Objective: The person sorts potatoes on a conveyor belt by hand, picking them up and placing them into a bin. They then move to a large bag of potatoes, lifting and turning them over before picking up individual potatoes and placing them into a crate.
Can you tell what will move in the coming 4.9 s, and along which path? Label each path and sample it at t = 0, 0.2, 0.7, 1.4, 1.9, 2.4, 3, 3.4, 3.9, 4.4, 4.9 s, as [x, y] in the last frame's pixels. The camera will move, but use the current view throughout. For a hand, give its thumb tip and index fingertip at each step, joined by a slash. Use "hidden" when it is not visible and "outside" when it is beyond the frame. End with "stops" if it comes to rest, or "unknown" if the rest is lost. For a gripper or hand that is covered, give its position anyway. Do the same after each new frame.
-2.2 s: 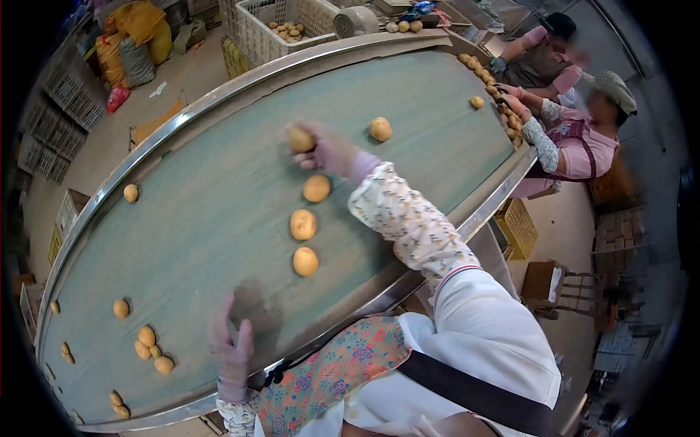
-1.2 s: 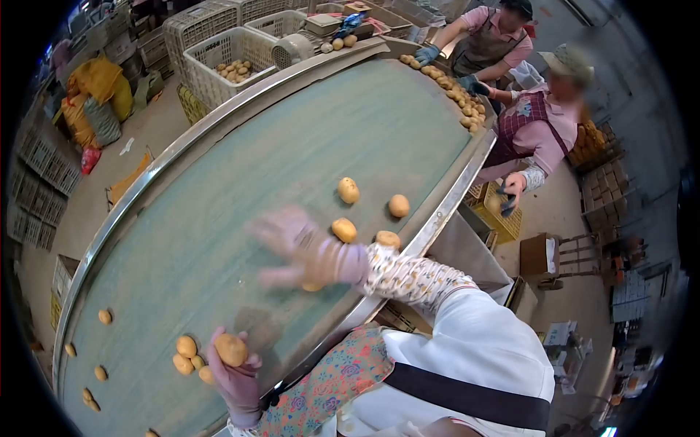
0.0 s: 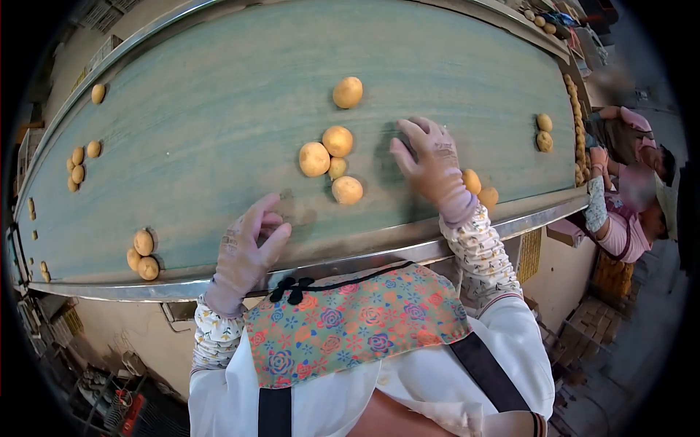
yellow potato: [347, 190] [364, 185] [468, 158] [454, 177] hidden hidden hidden hidden hidden hidden hidden
yellow potato: hidden hidden hidden [208, 48] [194, 90] [129, 184] hidden hidden hidden hidden hidden
oval yellow potato: hidden hidden hidden hidden hidden hidden hidden [105, 189] [99, 188] [69, 253] [106, 156]
round yellow potato: hidden hidden hidden hidden hidden hidden hidden hidden [32, 244] [32, 244] [68, 254]
left hand: [286, 232]/[273, 197] [292, 215]/[278, 167] [234, 218]/[226, 175] [186, 269]/[173, 227] [172, 343]/[165, 305] [160, 287]/[152, 254] [109, 215]/[99, 182] [99, 260]/[88, 236] [93, 262]/[81, 229] [68, 273]/[65, 235] [80, 270]/[69, 238]
right hand: [380, 158]/[387, 124] [332, 187]/[329, 170] [404, 160]/[414, 111] [349, 168]/[358, 130] [216, 100]/[213, 61] [169, 204]/[159, 162] [191, 252]/[193, 201] [131, 244]/[116, 207] [86, 210]/[95, 169] [58, 237]/[63, 234] [109, 207]/[108, 169]

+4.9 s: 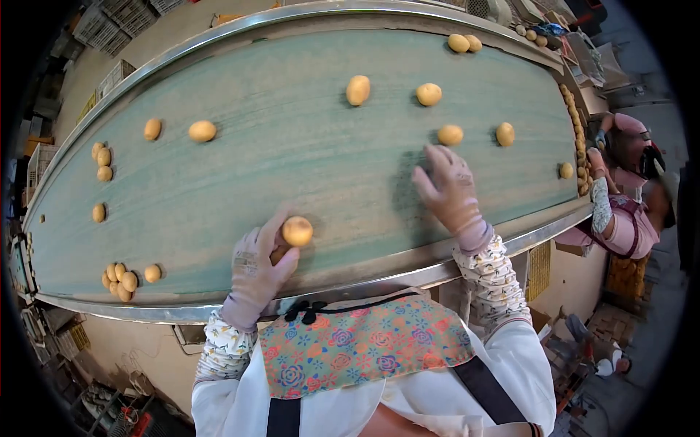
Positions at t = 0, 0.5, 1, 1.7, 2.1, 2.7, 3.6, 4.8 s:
round yellow potato: [296, 231] [290, 281] [290, 281] [290, 281] hidden hidden hidden hidden
round yellow potato: hidden hidden hidden hidden hidden [226, 250] [338, 253] hidden
left hand: [299, 254]/[289, 211] [162, 249]/[137, 241] [167, 267]/[140, 248] [162, 264]/[144, 232] [169, 129]/[164, 104] [239, 308]/[233, 255] [274, 231]/[342, 217] [262, 289]/[272, 252]
right hand: [414, 177]/[425, 144] [299, 233]/[273, 200] [225, 351]/[198, 326] [195, 290]/[171, 239] [281, 317]/[264, 275] [333, 256]/[360, 198] [390, 292]/[456, 206] [439, 238]/[445, 203]

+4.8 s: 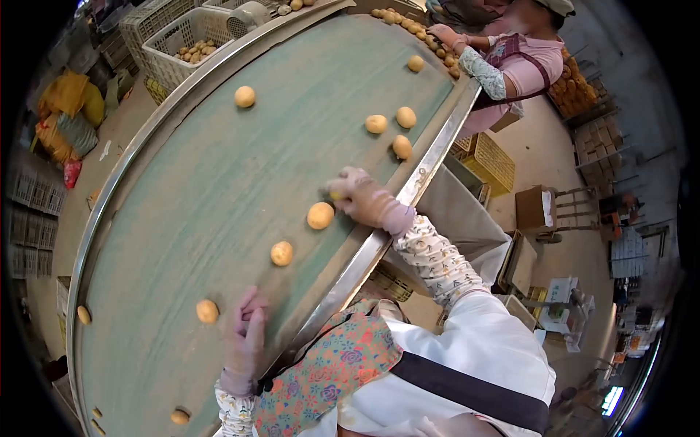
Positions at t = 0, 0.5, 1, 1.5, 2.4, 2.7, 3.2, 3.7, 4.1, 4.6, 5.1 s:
blemished yellow potato: [338, 194] [349, 182] [350, 238] hidden hidden hidden hidden hidden hidden hidden hidden
yellow potato: hidden hidden [159, 412] [159, 412] [147, 328] [266, 171] [311, 177] [311, 177] [412, 122] [360, 178] [346, 101]
left hand: [256, 312]/[246, 289] [278, 333]/[263, 303] [250, 329]/[238, 308] [238, 346]/[216, 326] [178, 362]/[163, 351] [225, 342]/[204, 323] [251, 362]/[215, 346] [215, 347]/[201, 330] [236, 345]/[223, 325] [243, 347]/[229, 329] [254, 356]/[231, 333]
right hand: [337, 202]/[321, 180] [364, 191]/[339, 155] [299, 191]/[285, 141] [354, 131]/[363, 101] [212, 295]/[194, 291] [297, 188]/[284, 163] [283, 279]/[260, 258] [365, 189]/[366, 169] [431, 112]/[390, 99] [367, 211]/[342, 163] [305, 236]/[281, 210]

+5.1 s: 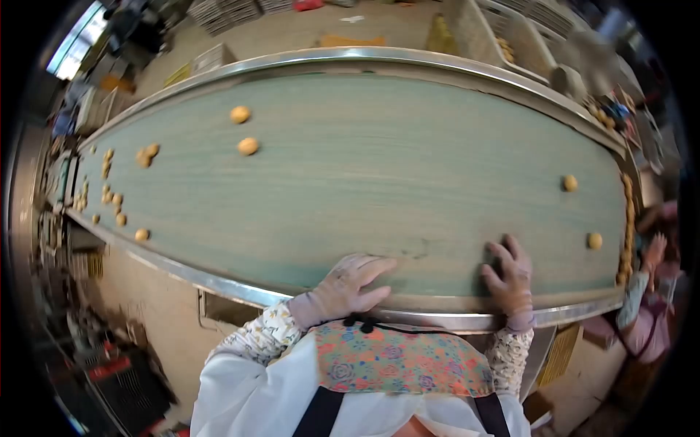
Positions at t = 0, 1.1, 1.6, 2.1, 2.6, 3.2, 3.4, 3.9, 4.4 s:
round yellow potato: hidden [131, 168] [156, 156] [232, 249] hidden [571, 305] [571, 305] [571, 305] hidden
left hand: [383, 292]/[391, 262] [252, 223]/[238, 187] [174, 157]/[162, 149] [264, 277]/[253, 212] [233, 296]/[226, 264] [226, 290]/[222, 263] [276, 304]/[285, 278] outside outside
right hand: [490, 270]/[499, 240] [441, 278]/[450, 242] [405, 306]/[409, 269] [251, 268]/[271, 223] unknown

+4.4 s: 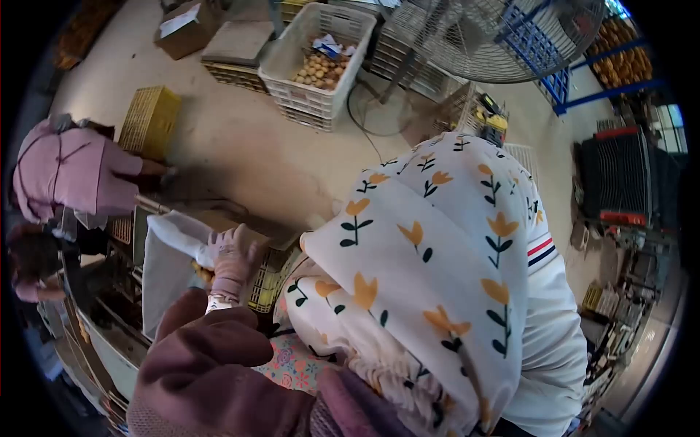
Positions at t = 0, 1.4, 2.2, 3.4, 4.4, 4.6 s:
left hand: [254, 245]/[243, 227] [129, 152]/[131, 156] [83, 198]/[83, 210] [84, 204]/[86, 208] stops
right hand: [348, 295]/[342, 274] [107, 88]/[111, 90] [86, 158]/[87, 158] [84, 185]/[82, 187] [96, 187]/[94, 191] [98, 160]/[97, 163]

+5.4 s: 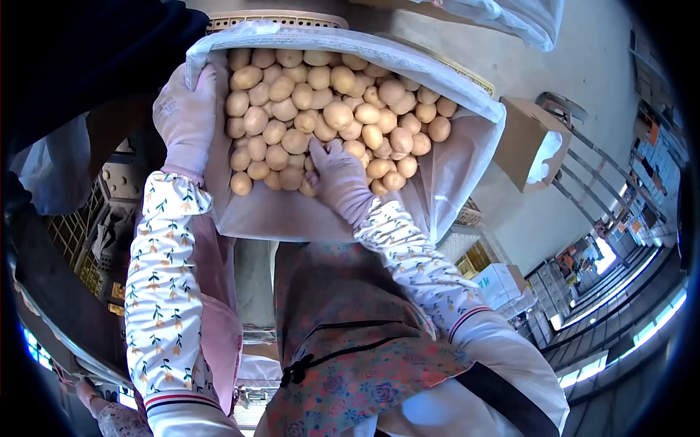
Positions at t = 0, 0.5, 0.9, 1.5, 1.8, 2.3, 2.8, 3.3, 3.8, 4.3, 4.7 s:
oblong yellow potato: hidden hidden hidden hidden [372, 139] [366, 141] [339, 169] [341, 202] [236, 321] [139, 364] [146, 350]
left hand: [213, 64]/[199, 68] [213, 65]/[197, 70] [214, 64]/[199, 69] [215, 65]/[197, 73] [212, 65]/[197, 70] [213, 64]/[197, 68] [215, 65]/[201, 69] [211, 118]/[206, 106] [234, 178]/[232, 179] [230, 180]/[228, 175] [236, 168]/[237, 165]
right hand: [312, 171]/[319, 148] [323, 155]/[327, 155] [335, 163]/[347, 147] [361, 160]/[366, 166] [428, 168]/[451, 150] [356, 142]/[381, 134] [318, 179]/[335, 141] [329, 213]/[329, 193] [246, 336]/[201, 265] [136, 364]/[125, 343] [140, 347]/[131, 328]

